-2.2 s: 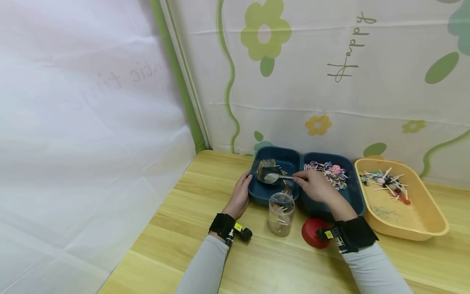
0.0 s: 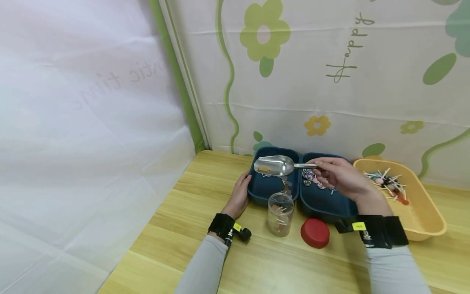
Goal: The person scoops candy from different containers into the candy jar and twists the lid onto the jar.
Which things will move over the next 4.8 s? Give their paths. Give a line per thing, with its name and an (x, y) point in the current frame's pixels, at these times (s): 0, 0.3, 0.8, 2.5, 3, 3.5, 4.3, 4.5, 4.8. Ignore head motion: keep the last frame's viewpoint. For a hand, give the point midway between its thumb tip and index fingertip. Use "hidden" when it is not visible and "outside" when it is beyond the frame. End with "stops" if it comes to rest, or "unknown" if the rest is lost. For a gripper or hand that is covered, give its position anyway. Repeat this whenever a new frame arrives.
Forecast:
metal scoop: (279, 166) (293, 161) (314, 178) hidden (322, 180) stops
right hand: (314, 166) (331, 159) (356, 164) unknown

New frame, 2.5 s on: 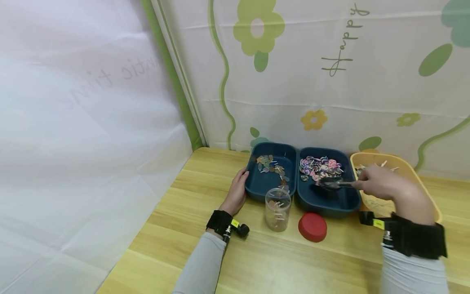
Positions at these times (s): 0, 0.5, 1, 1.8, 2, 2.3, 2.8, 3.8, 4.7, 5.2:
metal scoop: hidden (319, 175) (319, 173) (317, 173) (317, 172) (318, 175) (317, 172) (319, 167) (316, 175) (317, 196)

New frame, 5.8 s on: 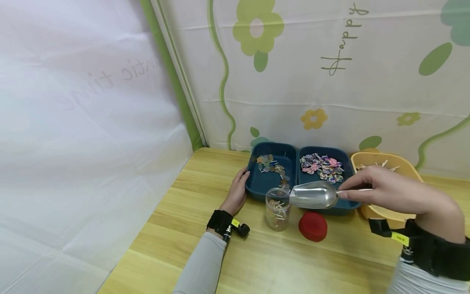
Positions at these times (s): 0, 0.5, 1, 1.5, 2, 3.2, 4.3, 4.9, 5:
metal scoop: (319, 195) (356, 186) (328, 173) (318, 174) (321, 180) (320, 168) (312, 196) (348, 188) (346, 190)
right hand: (342, 198) (379, 194) (336, 183) (331, 186) (336, 189) (350, 182) (339, 199) (368, 191) (363, 191)

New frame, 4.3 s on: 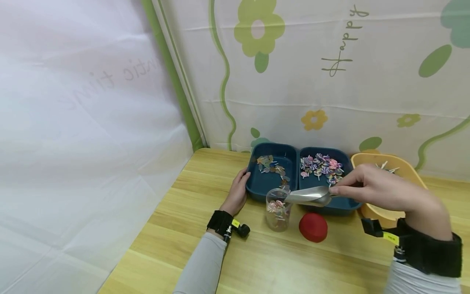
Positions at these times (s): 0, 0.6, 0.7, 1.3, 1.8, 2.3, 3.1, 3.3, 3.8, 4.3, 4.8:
metal scoop: (314, 196) (348, 188) (346, 190) (320, 172) (318, 171) (317, 171) (321, 182) (322, 187) (328, 180) (340, 163) (335, 176)
right hand: (340, 199) (369, 192) (363, 192) (333, 180) (332, 179) (332, 178) (336, 186) (339, 191) (351, 186) (369, 176) (370, 186)

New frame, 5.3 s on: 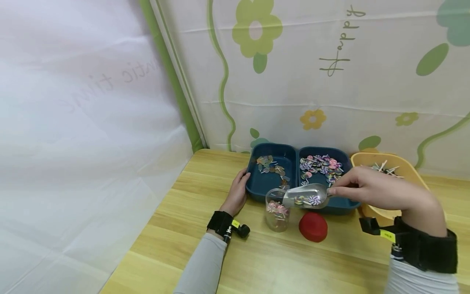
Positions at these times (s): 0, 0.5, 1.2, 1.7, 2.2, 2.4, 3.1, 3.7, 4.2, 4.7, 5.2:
metal scoop: (311, 196) (312, 196) (356, 181) (320, 174) (318, 172) (318, 178) (324, 182) (321, 166) (315, 186) (313, 196) (311, 195)
right hand: (336, 199) (338, 199) (381, 189) (334, 185) (332, 184) (333, 186) (347, 187) (350, 180) (344, 190) (338, 198) (335, 198)

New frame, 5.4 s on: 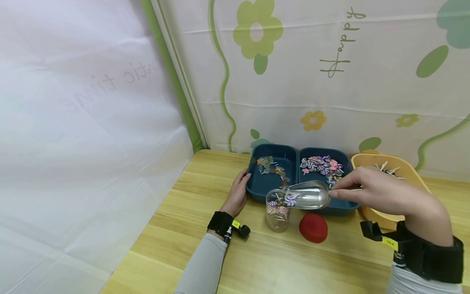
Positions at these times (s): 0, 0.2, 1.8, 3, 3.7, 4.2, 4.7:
metal scoop: (311, 195) (311, 195) (332, 180) (321, 178) (322, 187) (329, 171) (318, 184)
right hand: (333, 198) (333, 198) (345, 184) (333, 185) (344, 191) (357, 181) (347, 185)

